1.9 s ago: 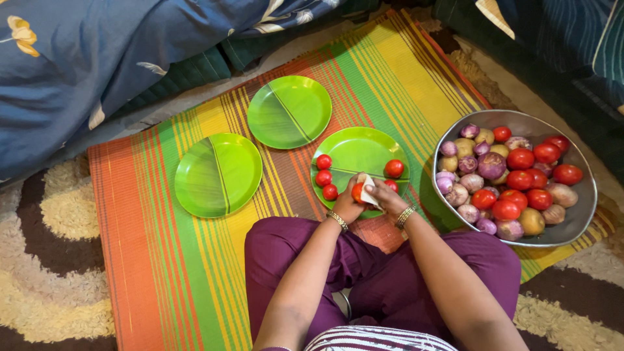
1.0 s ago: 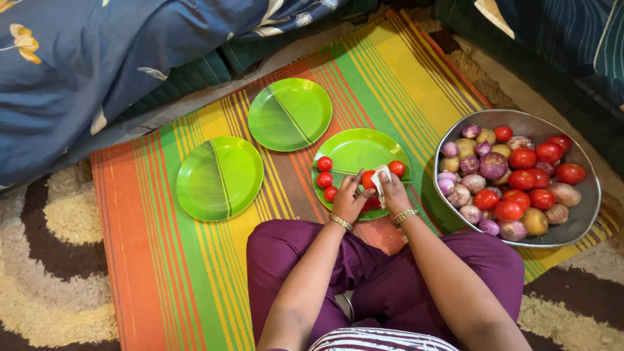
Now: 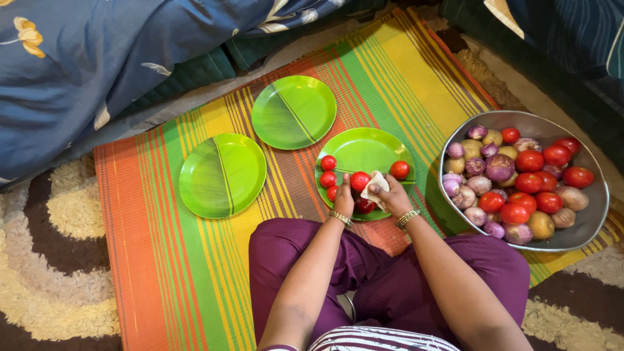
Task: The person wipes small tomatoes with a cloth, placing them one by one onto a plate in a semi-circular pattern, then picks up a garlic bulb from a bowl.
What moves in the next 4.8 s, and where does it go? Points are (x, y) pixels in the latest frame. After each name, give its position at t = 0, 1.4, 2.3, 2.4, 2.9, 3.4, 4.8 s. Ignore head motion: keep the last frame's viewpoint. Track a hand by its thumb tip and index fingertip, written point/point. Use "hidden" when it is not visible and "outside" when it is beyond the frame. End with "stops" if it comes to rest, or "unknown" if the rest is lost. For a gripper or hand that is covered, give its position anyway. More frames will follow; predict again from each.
white cloth: (375, 186) (382, 184) (386, 181) (389, 182) (393, 187) (370, 204) (396, 191)
small red tomato: (360, 181) (365, 188) (375, 188) (377, 190) (378, 204) (358, 192) (378, 192)
left hand: (343, 176)/(359, 188) (350, 178)/(359, 183) (380, 195)/(374, 177) (386, 201)/(374, 179) (390, 216)/(375, 192) (367, 200)/(360, 187) (378, 199)/(372, 184)
right hand: (371, 186)/(373, 180) (377, 181)/(375, 182) (381, 179)/(375, 175) (384, 179)/(379, 178) (389, 188)/(384, 187) (371, 212)/(361, 185) (393, 182)/(384, 183)

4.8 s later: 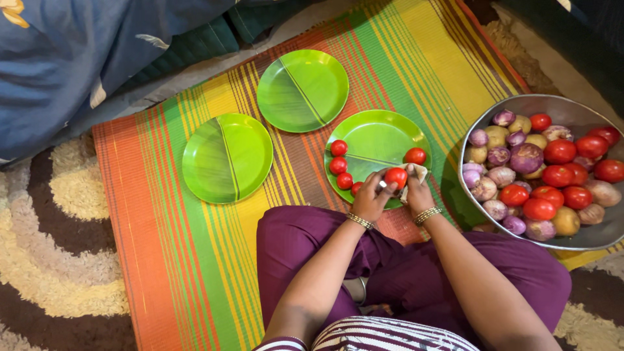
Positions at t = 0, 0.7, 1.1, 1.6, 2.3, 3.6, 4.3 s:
white cloth: (414, 176) (406, 178) (402, 179) (401, 179) (402, 176) (402, 176) (412, 170)
small red tomato: (396, 177) (389, 176) (387, 175) (380, 172) (378, 171) (381, 176) (393, 179)
left hand: (397, 185)/(390, 169) (376, 173)/(382, 171) (376, 172)/(381, 170) (374, 172)/(375, 162) (370, 170)/(373, 165) (382, 178)/(383, 175) (386, 183)/(389, 167)
right hand: (413, 167)/(402, 168) (394, 177)/(392, 170) (390, 181)/(387, 176) (392, 182)/(389, 172) (395, 178)/(393, 173) (388, 181)/(390, 175) (403, 167)/(400, 167)

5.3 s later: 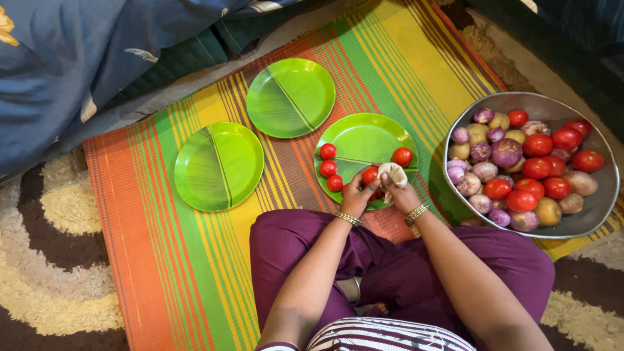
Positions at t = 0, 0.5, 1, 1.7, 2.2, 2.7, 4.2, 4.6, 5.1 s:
small red tomato: (371, 176) (374, 178) (379, 185) (377, 175) (390, 173) (386, 179) (377, 182) stops
left hand: (377, 181)/(372, 168) (365, 175)/(377, 178) (370, 180)/(382, 183) (364, 173)/(376, 167) (376, 180)/(382, 175) (382, 183)/(376, 164) (393, 196)/(382, 169) stops
right hand: (384, 176)/(379, 171) (386, 171)/(384, 169) (390, 179)/(385, 167) (373, 188)/(378, 157) (381, 175)/(382, 168) (396, 167)/(389, 169) (389, 173)/(382, 172) (386, 173)/(379, 173) (379, 181)/(377, 173)

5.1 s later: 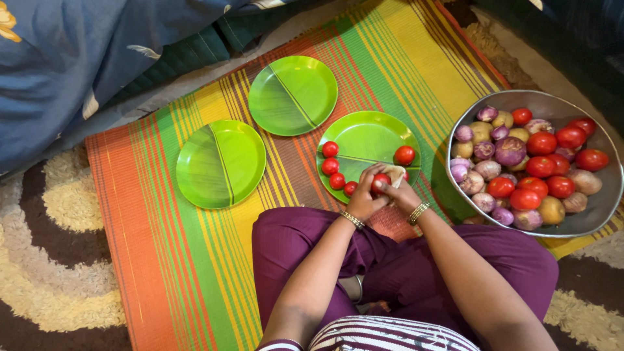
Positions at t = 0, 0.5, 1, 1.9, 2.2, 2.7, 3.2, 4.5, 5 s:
white cloth: (396, 175) (397, 174) (400, 170) (418, 168) (410, 176) (388, 193) (418, 160) (525, 153) (485, 167)
small red tomato: (380, 182) (382, 183) (384, 181) (320, 171) (320, 173) (342, 166) (366, 174) hidden hidden
green leaf-pattern plate: (369, 158) (369, 158) (369, 158) (370, 150) (367, 153) (361, 153) (356, 163) (356, 163) (356, 169)
left hand: (391, 196)/(382, 166) (392, 195)/(386, 166) (393, 193)/(385, 166) (323, 164)/(317, 165) (323, 165)/(317, 167) (352, 166)/(331, 159) (376, 180)/(358, 165) (400, 176)/(388, 146) (401, 189)/(396, 158)
right hand: (381, 179)/(378, 171) (384, 174)/(381, 171) (392, 166)/(387, 169) (415, 166)/(421, 171) (405, 173)/(413, 172) (378, 195)/(386, 196) (413, 170)/(421, 165) (522, 153)/(534, 154) (485, 174)/(502, 171)

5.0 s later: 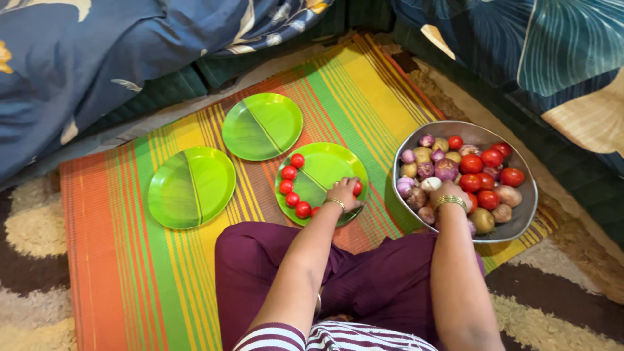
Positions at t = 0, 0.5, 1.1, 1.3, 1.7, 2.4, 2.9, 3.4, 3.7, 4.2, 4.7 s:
white cloth: (431, 184) (434, 183) (437, 181) (442, 179) (458, 172) (348, 196) (364, 189) (366, 190) (363, 190) (360, 190) (358, 191)
small red tomato: hidden hidden hidden hidden hidden (338, 199) (353, 193) (352, 197) (348, 197) (347, 200) (343, 196)
green leaf-pattern plate: (321, 184) (328, 182) (330, 174) (331, 171) (330, 162) stops
left hand: (362, 205)/(357, 177) (367, 212)/(371, 195) (340, 215)/(357, 206) (334, 212)/(353, 206) (328, 201)/(338, 199) (331, 187)/(353, 202) (344, 195)/(350, 210) (363, 210)/(348, 191) (361, 208)/(345, 192) (358, 212)/(342, 184) (348, 210)/(338, 183)
right hand: (431, 189)/(445, 187) (440, 192)/(454, 182) (446, 185)/(454, 181) (440, 184)/(457, 181) (448, 180)/(469, 176) (347, 204)/(346, 185) (348, 201)/(351, 191) (359, 187)/(357, 189) (355, 186)/(354, 188) stops

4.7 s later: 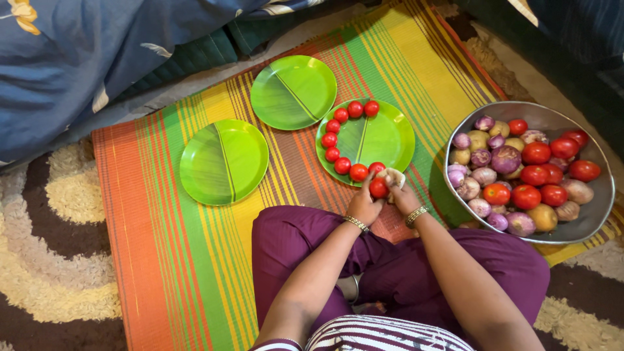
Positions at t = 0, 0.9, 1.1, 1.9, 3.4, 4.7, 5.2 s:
white cloth: (394, 179) (386, 189) (387, 191) (397, 184) (400, 177) stops
small red tomato: (379, 187) (379, 201) (381, 201) (391, 198) (387, 187) (391, 193) (386, 186)
left hand: (382, 200)/(372, 170) (389, 208)/(372, 191) (390, 210)/(376, 196) (388, 195)/(379, 189) (393, 201)/(381, 173) (397, 203)/(377, 173) (385, 190)/(380, 177)
right hand: (388, 178)/(385, 178) (374, 193)/(382, 180) (374, 197)/(380, 189) (389, 179)/(385, 186) stops

